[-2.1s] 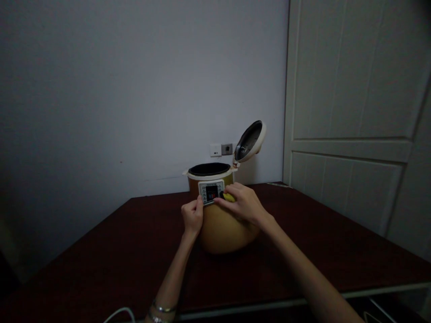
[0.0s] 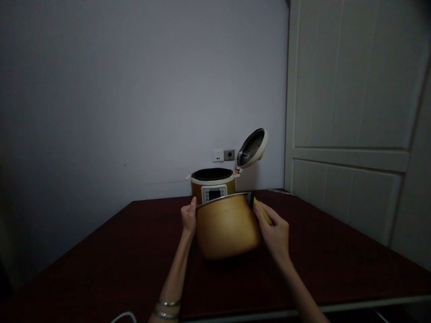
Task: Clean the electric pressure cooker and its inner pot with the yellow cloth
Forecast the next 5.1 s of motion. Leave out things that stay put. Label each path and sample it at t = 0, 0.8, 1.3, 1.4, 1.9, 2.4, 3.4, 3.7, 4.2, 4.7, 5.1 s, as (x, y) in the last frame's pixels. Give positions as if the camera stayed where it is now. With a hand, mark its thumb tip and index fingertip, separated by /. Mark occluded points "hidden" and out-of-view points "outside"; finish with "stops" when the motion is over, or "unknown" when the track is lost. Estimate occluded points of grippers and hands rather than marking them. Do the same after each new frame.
yellow cloth with black edge: (260, 209) (248, 203) (262, 229) (263, 230) (258, 203) (197, 223) (261, 230) (257, 213) (234, 207) (215, 204) (228, 197)
left hand: (196, 199)/(192, 215) (195, 200)/(192, 215) (193, 200)/(190, 214) (193, 200)/(190, 214) (194, 199)/(191, 215) (195, 199)/(193, 214) (192, 201)/(190, 215) (193, 200)/(192, 215) (195, 199)/(193, 215) (200, 201)/(197, 217) (200, 198)/(209, 201)
right hand: (257, 209)/(255, 201) (247, 209)/(244, 199) (251, 208)/(248, 213) (251, 208)/(247, 213) (256, 202)/(252, 200) (202, 234)/(194, 224) (248, 212)/(247, 214) (253, 204)/(250, 203) (240, 219)/(232, 208) (214, 212)/(214, 198) (224, 200)/(228, 199)

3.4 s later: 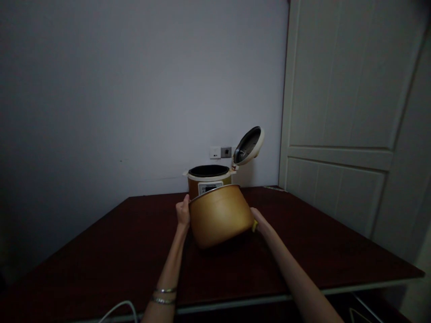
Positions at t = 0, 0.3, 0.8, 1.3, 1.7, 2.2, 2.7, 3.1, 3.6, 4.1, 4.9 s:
yellow cloth with black edge: (255, 224) (251, 208) (229, 201) (211, 199) (224, 192) (250, 193) (250, 198) (243, 194) (198, 215) (249, 200) (242, 193)
left hand: (189, 196)/(187, 210) (189, 195)/(188, 209) (191, 194)/(190, 210) (196, 196)/(193, 211) (196, 193)/(205, 196) (187, 190)/(187, 200) (188, 194)/(188, 205) stops
right hand: (242, 207)/(242, 209) (248, 200)/(245, 199) (234, 212)/(227, 202) (209, 206)/(209, 193) (219, 195)/(223, 194) (243, 186)/(243, 188) (251, 192)/(248, 193) (240, 196)/(242, 191) (205, 222)/(196, 214) (247, 196)/(245, 194) (239, 196)/(238, 190)

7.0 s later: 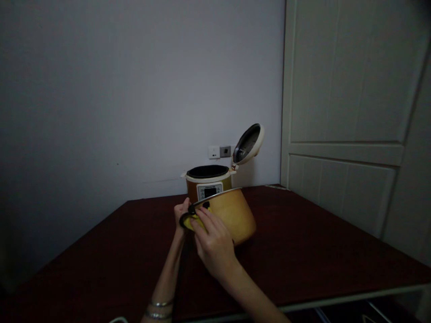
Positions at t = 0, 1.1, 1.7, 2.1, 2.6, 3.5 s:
gold inner pot: (225, 218) (224, 221) (223, 223) (221, 224) (227, 222) (223, 206)
yellow cloth with black edge: (193, 218) (212, 213) (255, 208) (247, 207) (237, 190) (255, 173)
left hand: (189, 198)/(188, 211) (190, 198)/(188, 213) (191, 198)/(189, 213) (194, 197)/(190, 213) (209, 184)/(202, 203) (179, 184)/(176, 203)
right hand: (202, 228)/(190, 217) (215, 223)/(207, 212) (252, 202)/(250, 200) (245, 213)/(243, 203) (230, 192)/(230, 188) (252, 172)/(248, 173)

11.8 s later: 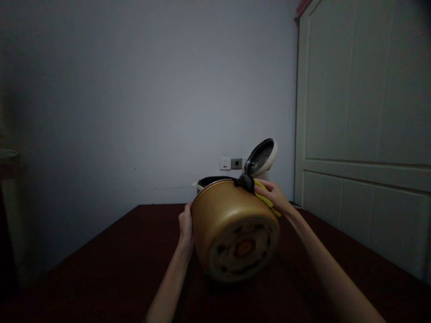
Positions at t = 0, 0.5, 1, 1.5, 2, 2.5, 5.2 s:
gold inner pot: (234, 230) (231, 214) (228, 200) (229, 190) (226, 188) (222, 216) (243, 252)
yellow cloth with black edge: (259, 193) (268, 229) (281, 220) (229, 228) (190, 203) (201, 185) (269, 196)
right hand: (253, 187)/(246, 183) (265, 235)/(261, 226) (275, 228)/(278, 214) (236, 250)/(217, 243) (194, 234)/(185, 213) (208, 185)/(201, 189) (246, 187)/(242, 190)

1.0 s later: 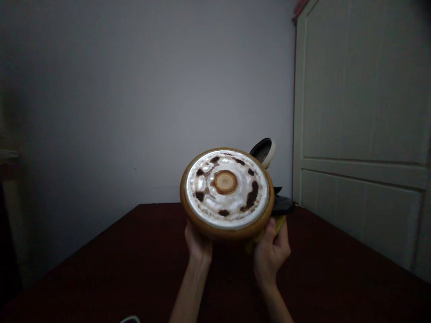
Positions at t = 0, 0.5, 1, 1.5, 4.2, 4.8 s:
gold inner pot: (227, 197) (227, 188) (224, 185) (221, 212) (241, 247) (225, 240)
yellow cloth with black edge: (277, 215) (227, 222) (191, 199) (201, 183) (265, 193) (269, 220)
left hand: (192, 215)/(196, 205) (183, 199)/(193, 192) (175, 184)/(190, 183) (191, 192)/(198, 196) (199, 229)/(207, 221) (193, 233)/(201, 224)
right hand: (271, 223)/(274, 210) (234, 242)/(216, 235) (195, 227)/(186, 209) (207, 182)/(201, 187) (244, 185)/(240, 188) (271, 239)/(266, 222)

